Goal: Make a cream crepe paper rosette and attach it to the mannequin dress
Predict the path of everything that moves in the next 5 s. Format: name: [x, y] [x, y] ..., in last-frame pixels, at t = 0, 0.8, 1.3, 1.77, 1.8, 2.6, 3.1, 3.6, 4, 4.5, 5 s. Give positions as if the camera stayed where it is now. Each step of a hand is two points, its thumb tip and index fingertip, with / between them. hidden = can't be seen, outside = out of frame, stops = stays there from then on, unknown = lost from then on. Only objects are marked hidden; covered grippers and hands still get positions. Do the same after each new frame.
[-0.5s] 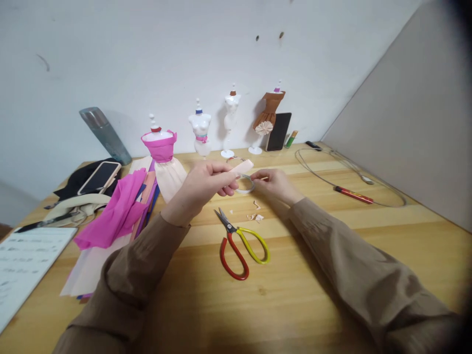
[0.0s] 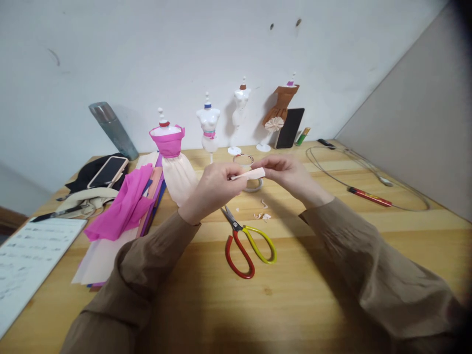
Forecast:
pleated cream crepe paper: [249, 175] [248, 171] [248, 175] [247, 173] [247, 173] [241, 167] [236, 169] [234, 178] [242, 174] [245, 171] [257, 180]
left hand: [245, 180]/[245, 191] [235, 175]/[236, 181] [238, 178]/[241, 182] [246, 179]/[253, 170] [246, 179]/[253, 171] [245, 166]/[237, 170] [239, 165]/[235, 169] [233, 177]/[228, 182] [248, 176]/[240, 179] [257, 180]/[255, 162] [251, 177]/[259, 183]
right hand: [255, 171]/[252, 170] [262, 172]/[248, 158] [254, 177]/[248, 178] [254, 173]/[253, 175] [253, 173]/[253, 175] [245, 176]/[245, 161] [243, 183]/[243, 171] [241, 199]/[243, 186] [251, 188]/[249, 182] [244, 178]/[244, 180] [243, 177]/[238, 170]

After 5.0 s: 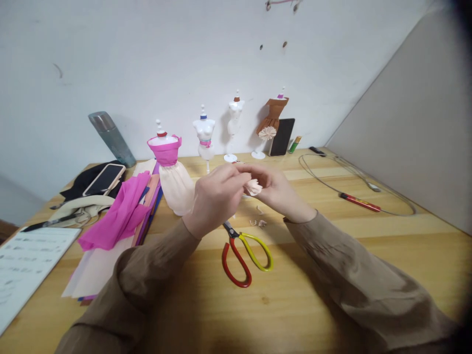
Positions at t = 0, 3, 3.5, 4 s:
pleated cream crepe paper: [252, 187] hidden [241, 234] [239, 234]
red and yellow scissors: [240, 245] [274, 244] [269, 248] [274, 240]
right hand: [238, 185]/[234, 177] [262, 258]/[253, 226] [258, 262]/[244, 230] [261, 251]/[248, 222]

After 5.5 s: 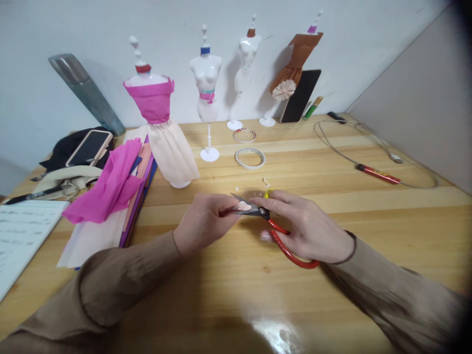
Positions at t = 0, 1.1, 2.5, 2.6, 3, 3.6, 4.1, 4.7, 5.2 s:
red and yellow scissors: [273, 221] [275, 221] [280, 218] [278, 219] [276, 221] [277, 220] [274, 220] [275, 219] [296, 194]
right hand: [260, 229]/[248, 202] [260, 228]/[253, 207] [264, 225]/[253, 200] [263, 225]/[253, 202] [262, 226]/[253, 202] [261, 226]/[253, 202] [261, 226]/[254, 201] [263, 225]/[257, 204] [290, 192]/[268, 188]

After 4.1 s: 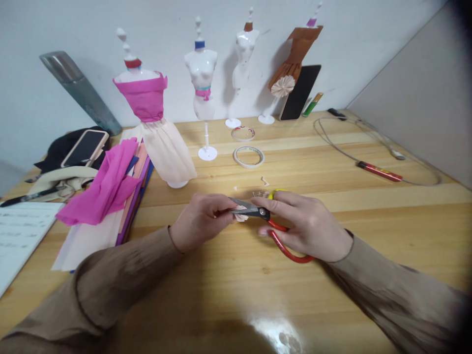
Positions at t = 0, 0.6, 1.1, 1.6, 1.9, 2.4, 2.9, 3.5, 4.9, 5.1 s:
pleated cream crepe paper: [240, 214] [239, 212] [236, 209] [236, 204] [240, 208] [240, 209] [241, 210] [241, 212] [218, 183] [218, 183]
red and yellow scissors: [273, 220] [274, 219] [296, 194] [277, 218] [273, 221] [273, 222] [272, 224] [273, 223] [268, 224] [265, 229]
left hand: [235, 215]/[243, 217] [237, 215]/[239, 222] [236, 211]/[243, 208] [241, 208]/[241, 211] [245, 211]/[244, 218] [245, 220]/[246, 217] [246, 215]/[246, 220] [246, 225]/[247, 224] [229, 186]/[227, 188] [230, 187]/[228, 189]
right hand: [260, 227]/[252, 201] [261, 226]/[255, 204] [288, 192]/[267, 187] [256, 233]/[252, 199] [253, 231]/[251, 200] [255, 233]/[254, 201] [254, 234]/[253, 202] [256, 237]/[254, 205] [264, 222]/[260, 209] [267, 225]/[255, 213]

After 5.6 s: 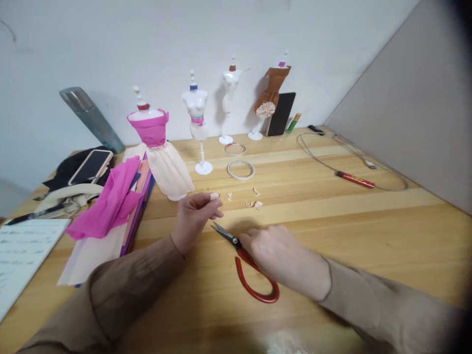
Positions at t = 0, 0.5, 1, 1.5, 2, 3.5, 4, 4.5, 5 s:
pleated cream crepe paper: [215, 197] [217, 199] [226, 205] [226, 208] [230, 193] [214, 201] [217, 202] [218, 202] [221, 204]
red and yellow scissors: [246, 253] [248, 257] [248, 257] [248, 257] [248, 257] [246, 238] [276, 198] [272, 221] [271, 223]
left hand: [224, 200]/[222, 200] [226, 203]/[223, 203] [228, 211]/[228, 221] [226, 215]/[225, 206] [222, 205]/[215, 193] [225, 203]/[223, 207] [225, 206]/[223, 202] [227, 208]/[228, 203] [230, 210]/[228, 206]
right hand: [251, 237]/[248, 244] [252, 195]/[252, 205] [227, 214]/[220, 206] [229, 210]/[235, 214] [241, 192]/[249, 199] [253, 230]/[241, 226] [275, 218]/[257, 187] [266, 241]/[253, 212] [264, 244]/[251, 214]

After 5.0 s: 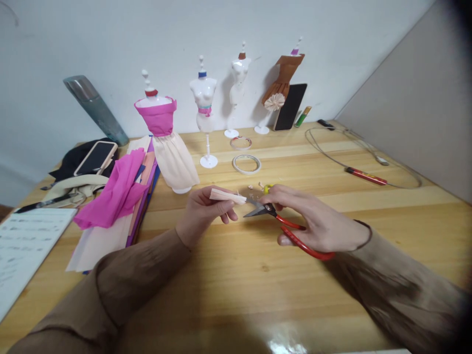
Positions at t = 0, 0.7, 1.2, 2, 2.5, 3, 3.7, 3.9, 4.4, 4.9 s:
pleated cream crepe paper: [228, 197] [232, 200] [231, 200] [233, 201] [235, 203] [234, 204] [236, 204] [236, 206] stops
red and yellow scissors: [280, 216] [277, 218] [277, 218] [274, 217] [272, 219] [272, 218] [269, 220] stops
left hand: [238, 202]/[235, 199] [243, 207]/[242, 205] [242, 208]/[238, 210] [244, 210]/[239, 213] [246, 211]/[240, 215] [245, 210]/[240, 215] [247, 212]/[241, 216] [248, 213]/[243, 217] [250, 214]/[243, 217] [251, 216]/[247, 217]
right hand: [272, 238]/[258, 208] [268, 235]/[250, 204] [266, 233]/[247, 203] [265, 227]/[248, 201] [261, 229]/[247, 203] [262, 225]/[247, 204] [260, 229]/[246, 203] stops

